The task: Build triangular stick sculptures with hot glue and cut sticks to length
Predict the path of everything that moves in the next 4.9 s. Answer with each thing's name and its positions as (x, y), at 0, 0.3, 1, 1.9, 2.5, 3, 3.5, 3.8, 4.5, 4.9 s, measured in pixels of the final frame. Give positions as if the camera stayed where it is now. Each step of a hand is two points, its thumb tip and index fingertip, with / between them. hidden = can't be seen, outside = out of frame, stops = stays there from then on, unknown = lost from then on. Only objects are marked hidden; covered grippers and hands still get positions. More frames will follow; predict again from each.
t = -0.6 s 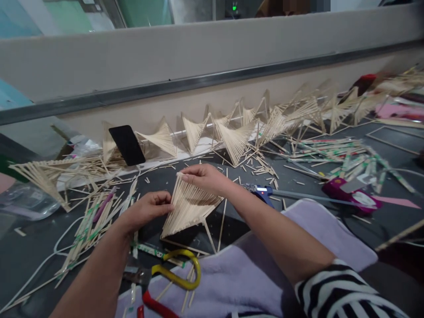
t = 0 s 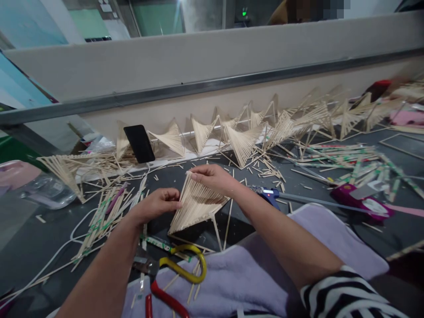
short thin wooden stick: hidden hidden hidden hidden hidden hidden hidden hidden (160, 197) (164, 221)
left hand: (183, 205)/(180, 206) (183, 204)/(180, 204) (181, 200)/(180, 200) (181, 203)/(177, 202) (182, 207)/(184, 206) (183, 206)/(185, 207) (182, 207)/(183, 207) (180, 201)/(181, 205) (157, 207)/(155, 209) (175, 183)/(181, 180)

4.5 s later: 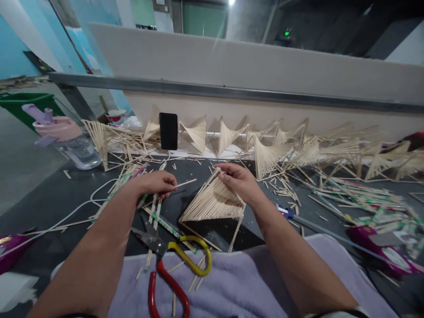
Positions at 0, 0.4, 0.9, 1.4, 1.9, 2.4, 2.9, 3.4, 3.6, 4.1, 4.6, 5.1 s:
twisted triangular stick sculpture: (215, 202) (214, 201) (215, 202) (215, 202) (218, 200) (222, 198) (222, 198) (222, 198) (222, 198) (227, 198) (222, 201) (201, 185)
short thin wooden stick: (184, 184) (183, 207) (183, 207) (183, 207) (183, 207) (183, 207) (183, 207) (183, 207) (183, 207) (183, 207) (183, 207) hidden
left hand: (178, 192)/(175, 193) (204, 175)/(208, 173) (212, 173)/(209, 179) (201, 204)/(199, 206) (196, 211)/(194, 212) (176, 207)/(176, 206) (140, 175)/(135, 180) (142, 174)/(136, 174) (183, 166)/(181, 168) (224, 181)/(220, 185) (222, 182)/(219, 187) (193, 163)/(195, 161)
right hand: (220, 176)/(215, 167) (218, 176)/(220, 168) (217, 177)/(220, 171) (220, 176)/(221, 167) (221, 176)/(218, 169) (242, 161)/(241, 161) (276, 149)/(272, 155) (292, 144)/(283, 148) (280, 145)/(269, 154) (230, 173)/(227, 172) (224, 172)/(221, 171) (232, 176)/(223, 175)

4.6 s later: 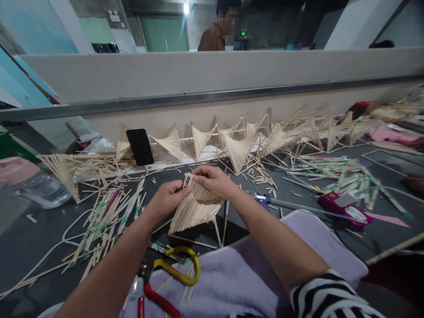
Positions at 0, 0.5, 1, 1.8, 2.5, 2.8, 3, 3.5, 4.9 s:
twisted triangular stick sculpture: (198, 206) (173, 196) (179, 180) (181, 177) (179, 178) (180, 180) (180, 181) stops
left hand: (193, 188)/(193, 193) (159, 177)/(163, 174) (144, 165)/(154, 162) (182, 185)/(184, 183) stops
right hand: (193, 178)/(191, 177) (199, 181)/(192, 180) (195, 183)/(194, 185) (187, 187)/(184, 185) (183, 201)/(183, 200) (187, 201)/(185, 199) (187, 203)/(185, 201) unknown

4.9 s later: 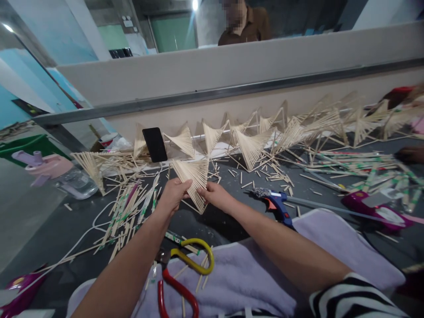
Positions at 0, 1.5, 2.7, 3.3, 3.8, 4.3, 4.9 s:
twisted triangular stick sculpture: (193, 179) (199, 197) (208, 211) (208, 211) (209, 210) (203, 196) (195, 181)
left hand: (195, 181)/(197, 180) (186, 202)/(189, 203) (196, 219)/(201, 217) (200, 220)/(207, 214) (202, 220)/(211, 206) (198, 201)/(204, 188) (200, 181)/(200, 178)
right hand: (196, 191)/(196, 191) (237, 157)/(233, 158) (214, 188)/(213, 187) (217, 184)/(211, 183) (214, 181)/(211, 182) (227, 154)/(220, 150) (206, 195)/(205, 193)

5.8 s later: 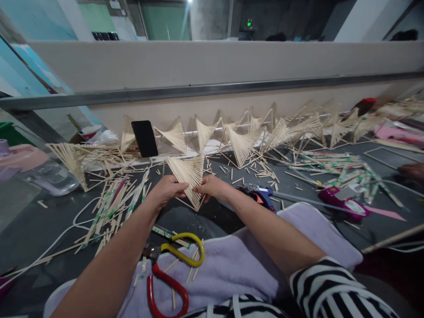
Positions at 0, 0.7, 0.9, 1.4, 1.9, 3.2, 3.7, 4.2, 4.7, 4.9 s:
left hand: (191, 185)/(193, 184) (192, 182)/(193, 182) (192, 182)/(193, 183) (192, 179)/(194, 177) (194, 176)/(193, 173) (190, 190)/(190, 190) stops
right hand: (193, 192)/(195, 192) (195, 198)/(193, 196) (194, 204)/(192, 199) (192, 203)/(195, 198) (192, 203)/(196, 198) (192, 202)/(192, 198) (193, 202)/(192, 199) (196, 205)/(197, 201) stops

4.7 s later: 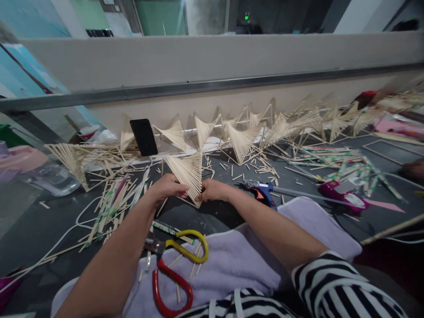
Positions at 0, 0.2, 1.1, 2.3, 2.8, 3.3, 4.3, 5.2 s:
twisted triangular stick sculpture: (188, 174) (188, 174) (188, 174) (184, 172) (187, 191) (195, 199) (184, 180) (192, 176)
left hand: (190, 189)/(191, 188) (190, 189)/(192, 186) (189, 174)/(192, 174) (189, 171)/(192, 167) (178, 194)/(185, 180) (189, 203)/(196, 193) (177, 187)/(181, 173) (196, 177)/(200, 171)
right hand: (196, 202)/(198, 199) (197, 201)/(198, 199) (197, 202)/(199, 199) (190, 184)/(195, 192) (219, 155)/(215, 152) (203, 172)/(203, 173) (223, 141)/(216, 139) (203, 186)/(203, 186)

